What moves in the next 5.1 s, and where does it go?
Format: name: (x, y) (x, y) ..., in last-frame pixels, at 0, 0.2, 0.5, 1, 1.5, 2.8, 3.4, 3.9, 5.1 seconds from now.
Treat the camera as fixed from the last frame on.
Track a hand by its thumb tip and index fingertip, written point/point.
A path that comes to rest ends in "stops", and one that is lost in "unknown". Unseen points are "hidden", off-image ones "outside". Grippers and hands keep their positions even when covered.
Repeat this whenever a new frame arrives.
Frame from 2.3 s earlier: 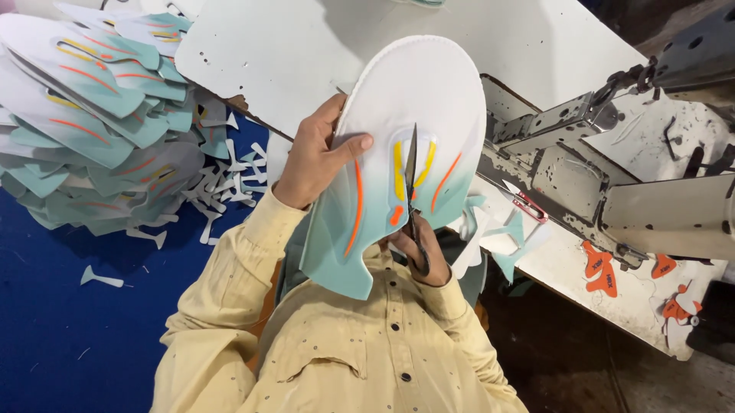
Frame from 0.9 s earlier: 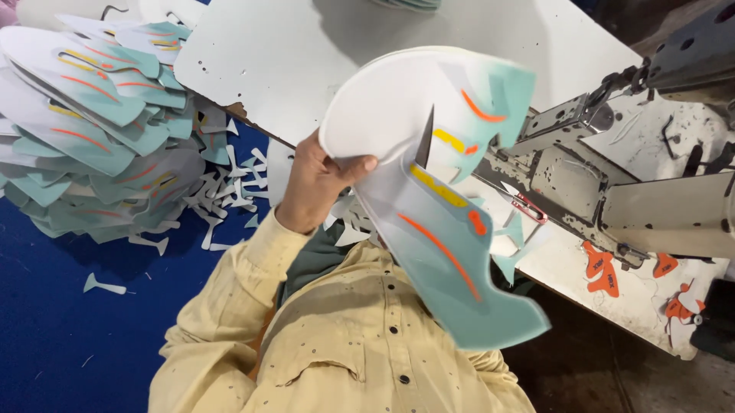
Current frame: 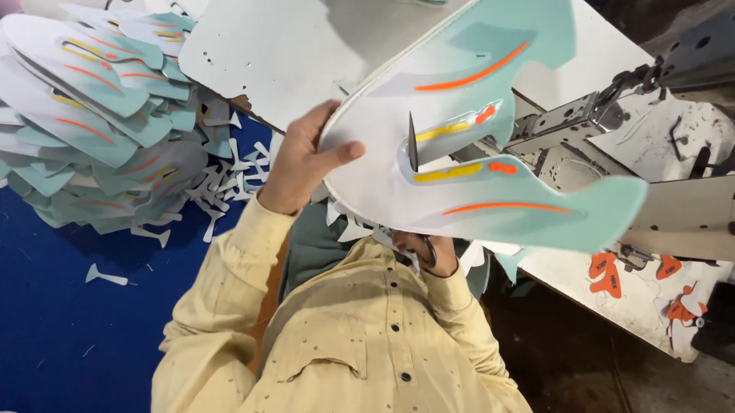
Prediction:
black metal scissors: (413, 155) (418, 165) (422, 147) (431, 142) (427, 151) (413, 163) (401, 163) (413, 162) (436, 153)
white and mint shoe upper: (448, 149) (442, 154) (450, 135) (434, 125) (420, 139) (389, 201) (375, 195) (53, 123) (53, 123)
left hand: (366, 155)/(367, 120) (374, 163)/(375, 134) (377, 167)/(379, 126) (385, 163)/(384, 136) (381, 154)/(386, 135) (355, 177)/(365, 156) (327, 181)/(332, 153) (271, 115)/(248, 83) outside
right hand: (400, 236)/(401, 240) (405, 235)/(403, 222) (403, 234)/(402, 219) (402, 229)/(402, 217) (422, 246)/(423, 236) (403, 243)/(404, 241) (386, 221)/(387, 224) (397, 193)/(397, 203) (413, 174)/(410, 184)

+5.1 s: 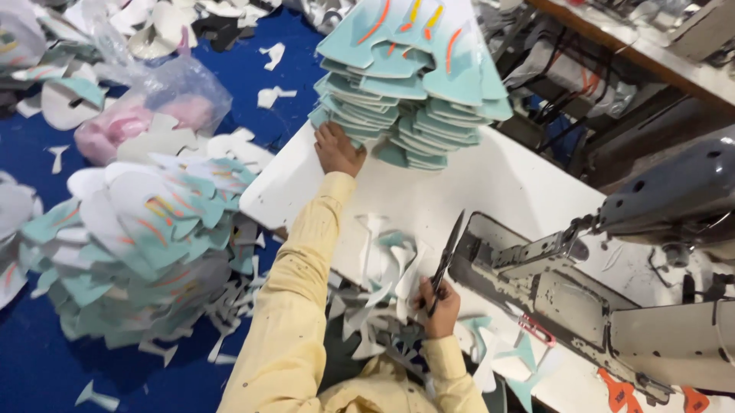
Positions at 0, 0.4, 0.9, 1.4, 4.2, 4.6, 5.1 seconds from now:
black metal scissors: (444, 262) (448, 268) (448, 262) (450, 258) (453, 255) (505, 283) (428, 275)
bunch of white fabric scraps: (388, 270) (388, 270) (388, 270) (388, 270) (388, 270) (401, 255) (358, 289)
bunch of mint and white fabric scraps: (505, 356) (505, 356) (505, 356) (505, 356) (505, 356) (513, 338) (436, 319)
left hand: (365, 148)/(331, 121) (353, 187)/(322, 159) (381, 379)/(408, 325) outside unknown
right hand: (425, 278)/(422, 288) (431, 280)/(426, 287) (426, 277)/(426, 288) (428, 279)/(426, 290) (434, 263)/(429, 274) (475, 298)/(477, 304) (428, 290)/(443, 279)

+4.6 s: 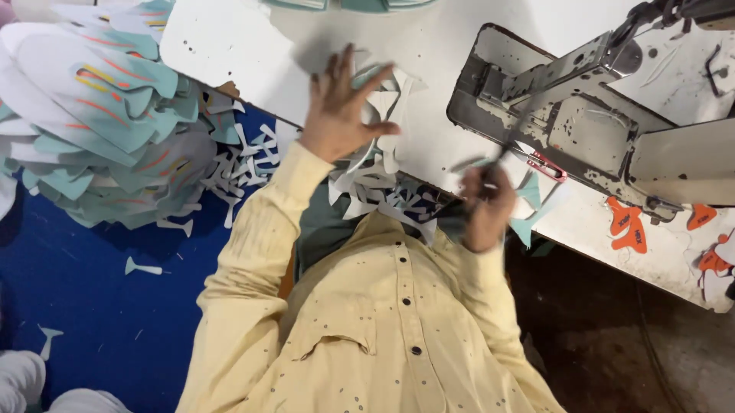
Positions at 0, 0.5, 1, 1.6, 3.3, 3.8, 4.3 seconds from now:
black metal scissors: (508, 146) (413, 149) (436, 101) (465, 131) (484, 144) (483, 143) (472, 155)
bunch of white fabric scraps: (377, 132) (339, 177) (333, 177) (269, 156) hidden hidden hidden
bunch of mint and white fabric scraps: (517, 201) (430, 193) (379, 185) hidden hidden hidden hidden
left hand: (401, 135)/(383, 63) (357, 209)/(371, 182) (381, 234)/(386, 219) (299, 177)/(301, 161) unknown
right hand: (469, 171)/(472, 176) (415, 167)/(431, 152) (389, 135)/(393, 130) (426, 154)/(424, 157) (440, 169)/(428, 173) (442, 169)/(430, 176) (437, 179)/(425, 187)

